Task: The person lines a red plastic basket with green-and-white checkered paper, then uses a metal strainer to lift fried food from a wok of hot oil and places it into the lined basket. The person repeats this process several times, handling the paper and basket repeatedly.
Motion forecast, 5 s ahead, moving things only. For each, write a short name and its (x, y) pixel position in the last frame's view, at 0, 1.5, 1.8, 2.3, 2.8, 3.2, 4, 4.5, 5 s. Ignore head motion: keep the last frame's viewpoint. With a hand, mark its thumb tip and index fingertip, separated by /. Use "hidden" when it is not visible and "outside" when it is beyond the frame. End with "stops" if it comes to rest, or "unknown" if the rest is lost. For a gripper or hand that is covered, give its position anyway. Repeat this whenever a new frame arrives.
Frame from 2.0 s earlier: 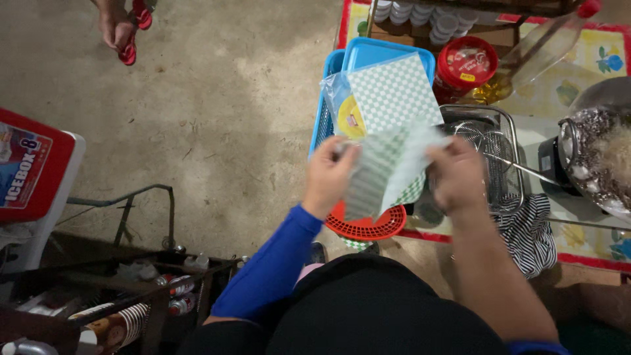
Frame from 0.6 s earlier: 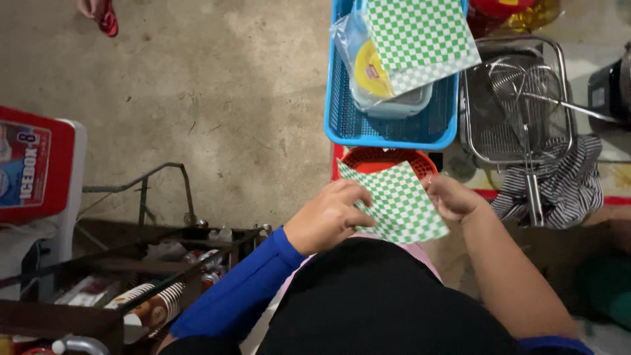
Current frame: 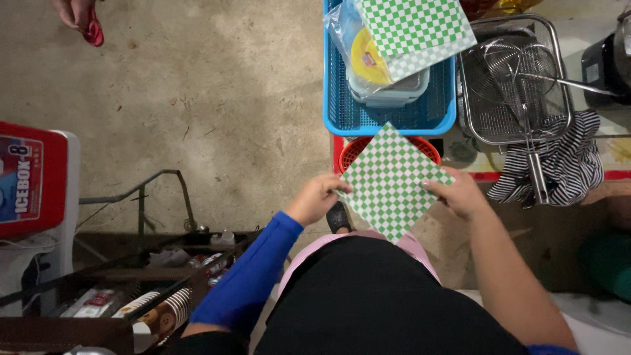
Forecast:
green-and-white checkered paper sheet: (390, 182) (392, 161) (392, 162) (394, 162) (397, 171) (389, 171) stops
left hand: (335, 196)/(350, 190) (384, 181)/(396, 169) (355, 156)/(349, 141) (382, 176)/(389, 169) (382, 173)/(388, 157) (380, 171)/(386, 159) (378, 180)/(383, 166) (371, 180)/(383, 159) (383, 184)/(383, 160)
right hand: (427, 185)/(423, 175) (427, 168)/(438, 164) (429, 169)/(438, 165) (430, 167)/(437, 167) (431, 164)/(437, 159) (396, 178)/(389, 152) (413, 179)/(418, 170) (403, 165)/(407, 164) (393, 169)/(395, 165)

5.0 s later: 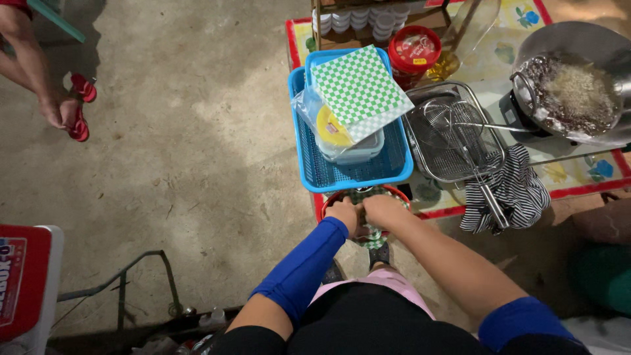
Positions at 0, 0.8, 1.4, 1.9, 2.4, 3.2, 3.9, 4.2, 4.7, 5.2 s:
green-and-white checkered paper sheet: (367, 217) (370, 217) (379, 219) (311, 255) (326, 238) (345, 196) hidden hidden hidden hidden
red oval plastic basket: (366, 207) (366, 207) (378, 213) (309, 252) (324, 235) (330, 216) hidden hidden hidden hidden
dark brown oval basket stack: hidden hidden hidden (374, 211) (422, 230) (381, 217) (365, 214) (364, 210) stops
large metal spider strainer: (456, 128) (456, 128) (456, 128) (456, 128) (456, 128) (456, 128) (456, 128) (456, 128) (446, 124) (476, 108)
left hand: (364, 233)/(360, 211) (326, 203)/(324, 205) (335, 216)/(333, 216) (269, 281)/(264, 281) (286, 249)/(282, 247) (339, 210)/(339, 207) (336, 207)/(333, 211) (333, 202)/(329, 207) (320, 217)/(313, 212) (426, 202)/(418, 196)
right hand: (372, 218)/(373, 214) (429, 198)/(427, 194) (422, 192)/(407, 203) (403, 208)/(397, 205) (463, 234)/(458, 230) (420, 223)/(414, 215) (410, 189)/(413, 201) (404, 189)/(403, 197) (488, 200)/(496, 187) (572, 181)/(574, 169)

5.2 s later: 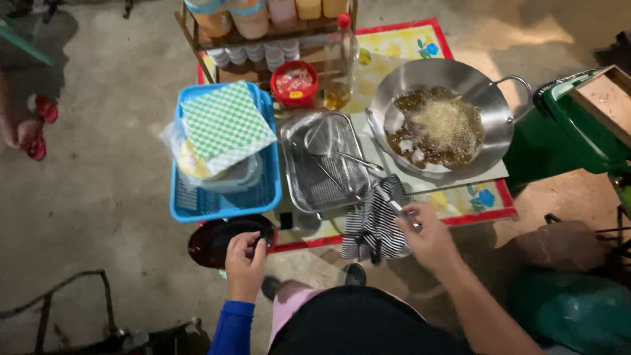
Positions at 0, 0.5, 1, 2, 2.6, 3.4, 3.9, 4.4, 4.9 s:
large metal spider strainer: (340, 143) (490, 74) (493, 95) (449, 124) (464, 117) (464, 105) (461, 110) (489, 86) (450, 123)
left hand: (261, 241)/(257, 235) (287, 238)/(285, 232) (294, 235)/(290, 227) (305, 235)/(302, 229) (309, 231)/(305, 224) (316, 235)/(312, 226) stops
right hand: (400, 222)/(407, 210) (526, 185)/(538, 181) (509, 197)/(514, 196) (506, 210)/(504, 209) (527, 193)/(537, 189) (517, 193)/(520, 189) (526, 198)/(528, 195) (533, 182)/(541, 178) (502, 205)/(501, 205)

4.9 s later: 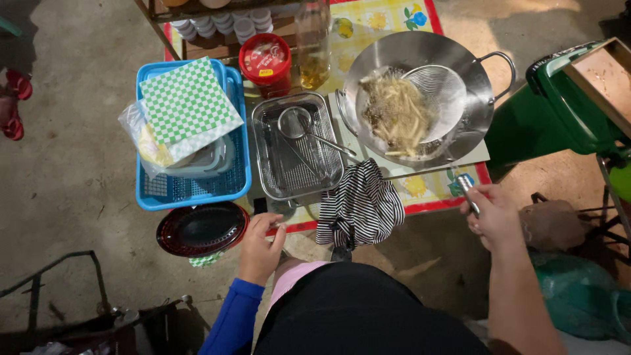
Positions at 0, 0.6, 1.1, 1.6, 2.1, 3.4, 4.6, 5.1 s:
large metal spider strainer: (428, 103) (438, 90) (453, 80) (420, 99) (427, 95) (424, 85) (425, 98) (447, 76)
left hand: (283, 227)/(280, 218) (284, 227)/(280, 218) (284, 226)/(282, 217) (282, 227)/(280, 217) (280, 228)/(278, 219) (284, 226)/(282, 217) (284, 229)/(283, 219) (297, 206)/(296, 198)
right hand: (473, 191)/(473, 191) (487, 184)/(491, 182) (491, 181)/(502, 177) (460, 191)/(460, 190) (476, 188)/(485, 180) (481, 186)/(486, 181) (484, 203)/(490, 196) (478, 204)/(489, 193)

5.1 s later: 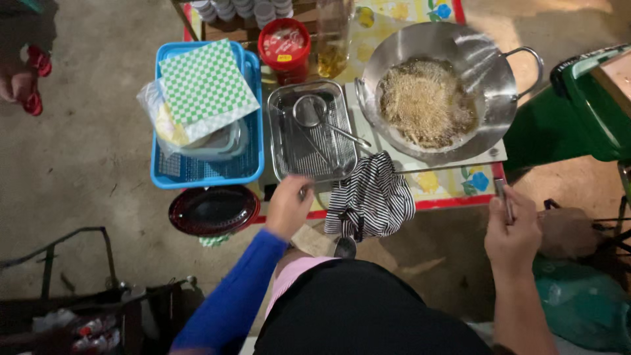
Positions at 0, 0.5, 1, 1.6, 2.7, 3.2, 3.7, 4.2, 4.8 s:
large metal spider strainer: (473, 67) (447, 92) (450, 93) (317, 104) (317, 134) (317, 134) hidden hidden hidden
black-and-white striped cloth: (370, 197) (370, 197) (370, 197) (370, 197) (368, 199) (353, 253) (159, 301) (79, 309) outside
metal tongs: (317, 149) (310, 143) (305, 145) (298, 154) (314, 159) hidden hidden hidden hidden
left hand: (310, 192)/(310, 184) (339, 161)/(329, 158) (329, 163)/(320, 164) (315, 186)/(312, 191) (360, 229)/(367, 215) (307, 292)/(300, 298) (83, 339)/(113, 301) (66, 329)/(48, 310) outside
right hand: (495, 200)/(507, 190) (481, 213)/(490, 201) (481, 205)/(489, 195) (382, 198)/(380, 182) (371, 193)/(391, 173) (331, 264)/(338, 255) (229, 323)/(216, 307) (122, 302)/(119, 293) outside

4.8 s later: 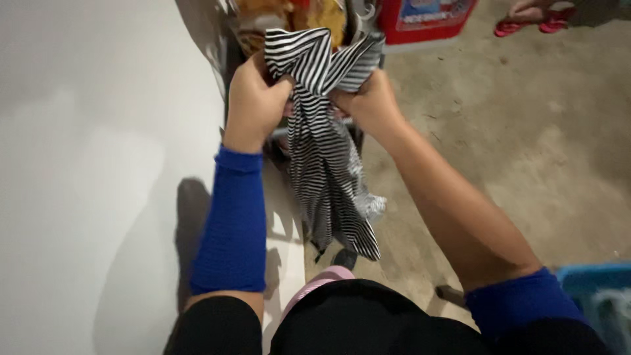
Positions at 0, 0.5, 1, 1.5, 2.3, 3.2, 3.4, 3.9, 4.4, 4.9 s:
black-and-white striped cloth: (323, 133) (307, 119) (310, 155) (313, 168) (306, 153) stops
green-and-white checkered paper sheet: (285, 72) (285, 72) (285, 72) (285, 72) (300, 76) (295, 74) (293, 70) (299, 80) stops
red oval plastic basket: (288, 80) (288, 80) (288, 80) (288, 80) (288, 80) (297, 81) (296, 83) (299, 90) stops
left hand: (290, 77)/(280, 51) (316, 119)/(304, 133) (329, 115)/(316, 130) (330, 114)/(309, 118) (307, 81)/(297, 89) (284, 82)/(288, 83) (290, 104)/(303, 103) (288, 98)/(295, 78) (288, 109)/(295, 77) (291, 79)/(286, 65)
right hand: (331, 95)/(331, 80) (335, 105)/(334, 93) (409, 151)/(403, 134) (465, 300)/(468, 274) (369, 214)/(367, 187) (328, 68)/(324, 67) (307, 100)/(305, 100) (315, 101)/(306, 75) (317, 112)/(309, 80) (410, 75)/(405, 76)

